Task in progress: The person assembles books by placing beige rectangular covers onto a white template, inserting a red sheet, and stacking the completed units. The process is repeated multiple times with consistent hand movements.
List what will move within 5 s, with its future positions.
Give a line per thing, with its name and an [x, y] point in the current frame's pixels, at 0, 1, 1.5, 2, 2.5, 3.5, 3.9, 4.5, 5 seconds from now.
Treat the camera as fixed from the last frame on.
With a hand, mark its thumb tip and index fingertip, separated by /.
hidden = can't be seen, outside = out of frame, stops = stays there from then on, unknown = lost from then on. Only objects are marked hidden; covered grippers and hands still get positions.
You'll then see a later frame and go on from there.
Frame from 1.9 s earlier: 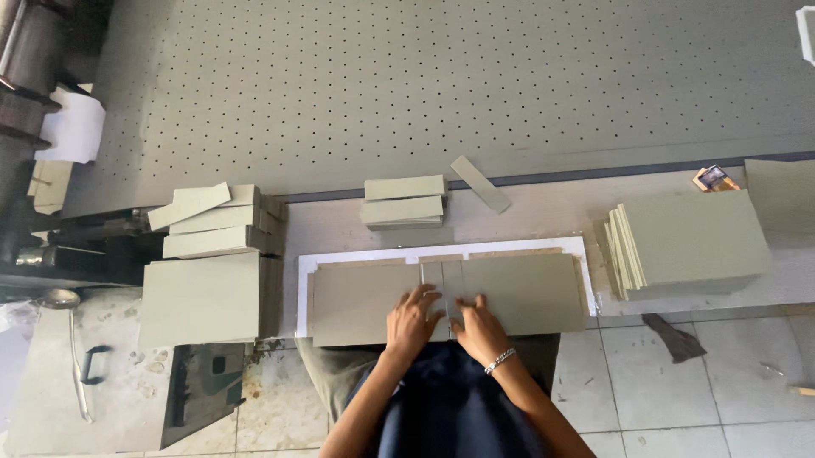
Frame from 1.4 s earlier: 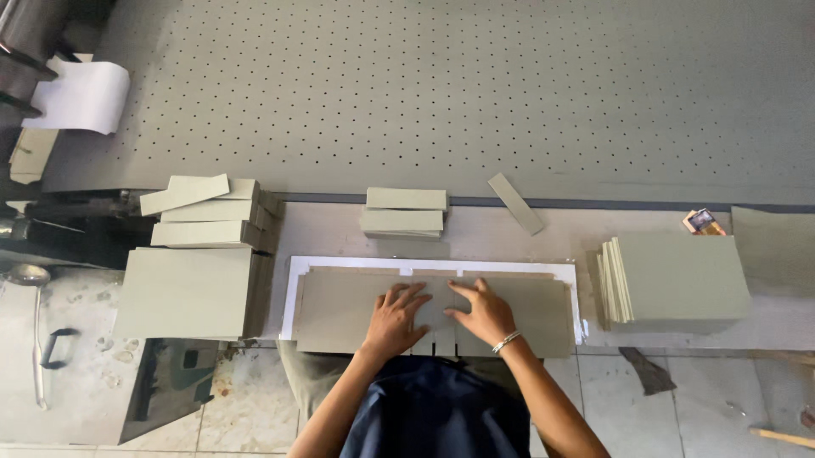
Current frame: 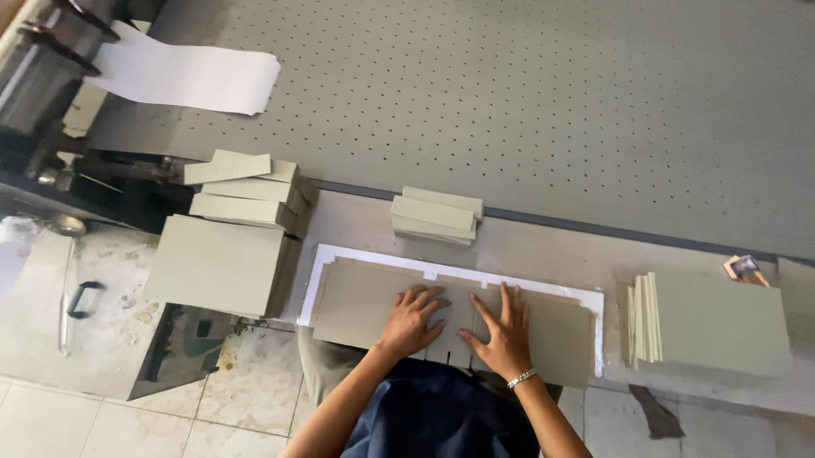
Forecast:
red cover sheet with white back: [185, 76] [185, 76] [185, 76] [231, 77] [341, 187] [489, 332] [490, 322] [485, 320] [475, 322]
large beige board: [367, 305] [385, 314] [385, 314] [385, 314] [385, 314] hidden hidden hidden hidden
large beige board: [535, 337] hidden hidden hidden [525, 360] hidden hidden hidden hidden
left hand: [444, 323]/[447, 303] [387, 292]/[370, 253] [383, 281]/[363, 244] [365, 278]/[360, 244] [375, 200]/[360, 174] [305, 285]/[326, 265] [318, 274]/[327, 261] [314, 278]/[326, 260] [318, 287]/[330, 269]
right hand: [458, 333]/[471, 296] [448, 226]/[438, 225] [380, 153]/[375, 132] [383, 132]/[359, 121] [442, 201]/[433, 207] [599, 337]/[596, 318] stops

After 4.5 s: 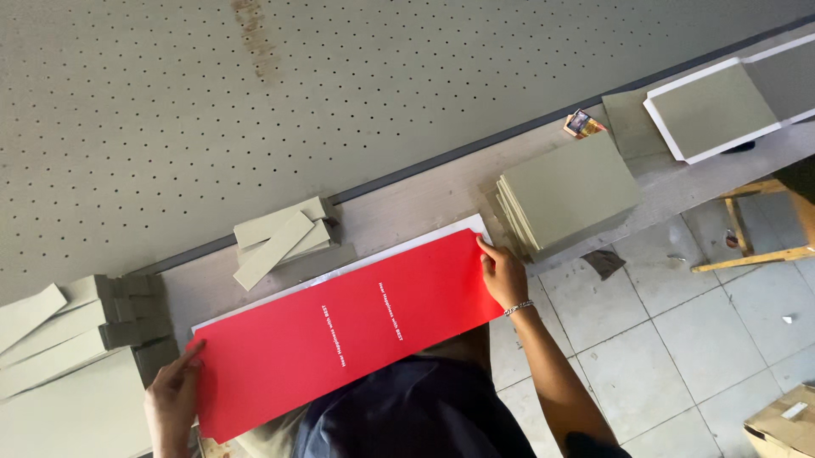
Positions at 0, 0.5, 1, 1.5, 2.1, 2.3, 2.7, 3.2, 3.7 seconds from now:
red cover sheet with white back: [350, 327] [353, 330] [350, 334] [349, 334] [344, 326] [342, 326] [345, 328] [345, 334] [317, 294]
left hand: [192, 370]/[196, 344] [208, 372]/[212, 346] [213, 372]/[219, 337] [219, 364]/[227, 333] [228, 359]/[217, 334] [288, 325]/[283, 300] [271, 324]/[233, 308] [346, 362]/[365, 346] [188, 345]/[174, 337]
right hand: [487, 257]/[478, 236] [488, 258]/[476, 238] [491, 251]/[481, 237] [487, 254]/[484, 239] [372, 299]/[369, 262] [433, 262]/[445, 223] [436, 260]/[447, 222] [398, 336]/[365, 335] [492, 224]/[498, 216]

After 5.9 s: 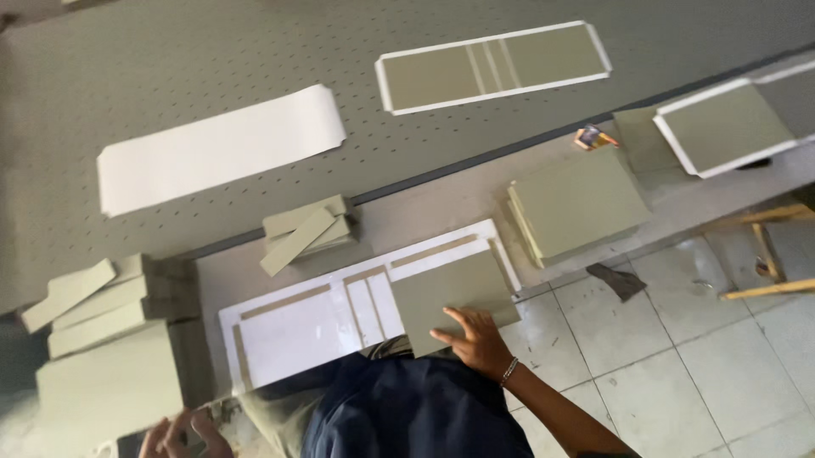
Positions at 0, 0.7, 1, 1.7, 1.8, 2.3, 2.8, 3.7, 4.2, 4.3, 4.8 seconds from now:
large beige board: [455, 300] [460, 284] [468, 284] [458, 286] stops
large beige board: [108, 388] [117, 394] [114, 395] [293, 345] [291, 345] [289, 345] [278, 347] stops
narrow beige strip: [298, 240] [298, 240] [298, 240] [298, 240] [298, 240] [298, 240] [294, 246] [390, 309] [389, 310] stops
narrow beige strip: hidden hidden hidden hidden hidden hidden hidden [290, 187] [370, 316] [368, 314] [364, 321]
left hand: [197, 412]/[185, 414] [140, 450]/[144, 396] [125, 432]/[131, 399] [340, 380]/[349, 358] [338, 378]/[346, 355] [334, 380]/[347, 353] [325, 337]/[326, 322] [280, 217]/[268, 190] [380, 326]/[371, 309] [380, 326]/[369, 309] [376, 323]/[361, 299]
right hand: [455, 338]/[432, 334] [457, 324]/[426, 317] [464, 325]/[433, 317] [431, 340]/[425, 304] [428, 337]/[424, 301] [400, 319]/[396, 288] [312, 254]/[290, 224] [389, 332]/[395, 305] [386, 310]/[384, 284] [383, 312]/[379, 283] [382, 316]/[380, 283]

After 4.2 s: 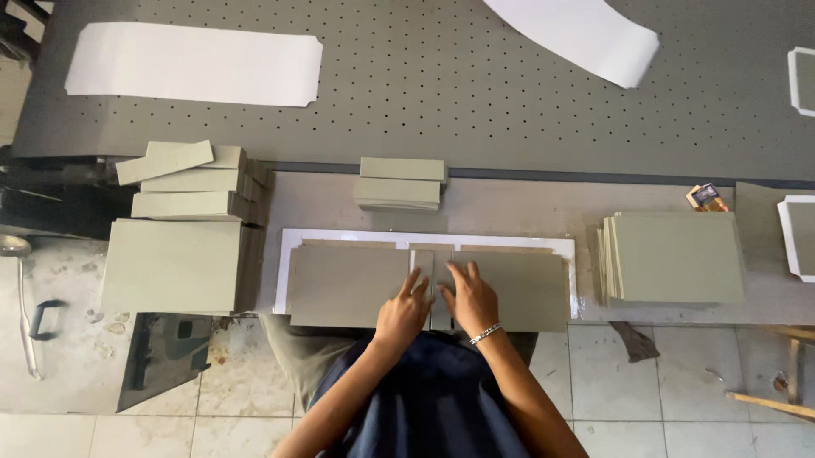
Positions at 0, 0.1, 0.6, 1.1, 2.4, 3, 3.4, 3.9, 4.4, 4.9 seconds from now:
red cover sheet with white back: [194, 64] [194, 64] [194, 64] [194, 64] [194, 64] [368, 67] [554, 60] [490, 232] [420, 311] [424, 300]
left hand: [432, 301]/[427, 282] [430, 302]/[424, 281] [431, 298]/[425, 270] [398, 285]/[397, 259] [401, 294]/[407, 262] [427, 280]/[422, 249] [406, 110]/[413, 96] [285, 173]/[260, 140] [258, 289]/[276, 272] [266, 272]/[272, 257]
right hand: [441, 289]/[448, 264] [439, 290]/[445, 261] [438, 293]/[446, 262] [462, 290]/[469, 262] [440, 150]/[450, 95] [503, 29]/[513, 5] unknown

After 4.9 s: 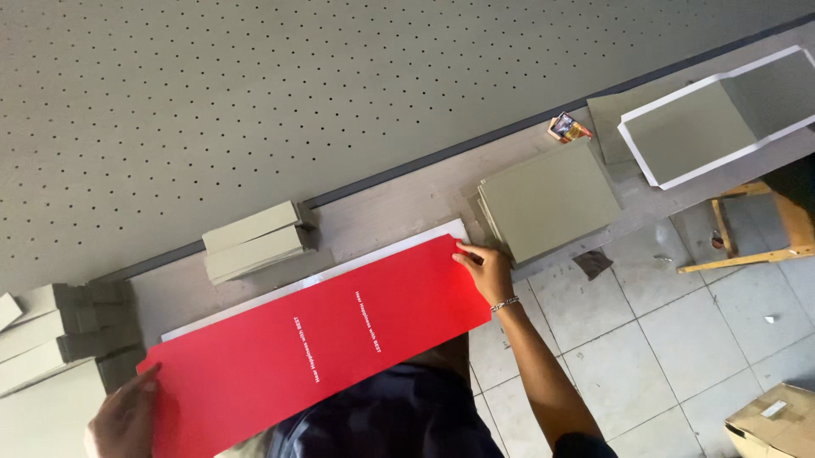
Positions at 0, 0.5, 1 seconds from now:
left hand: [147, 388]/[149, 368] [156, 381]/[158, 364] [182, 370]/[184, 351]

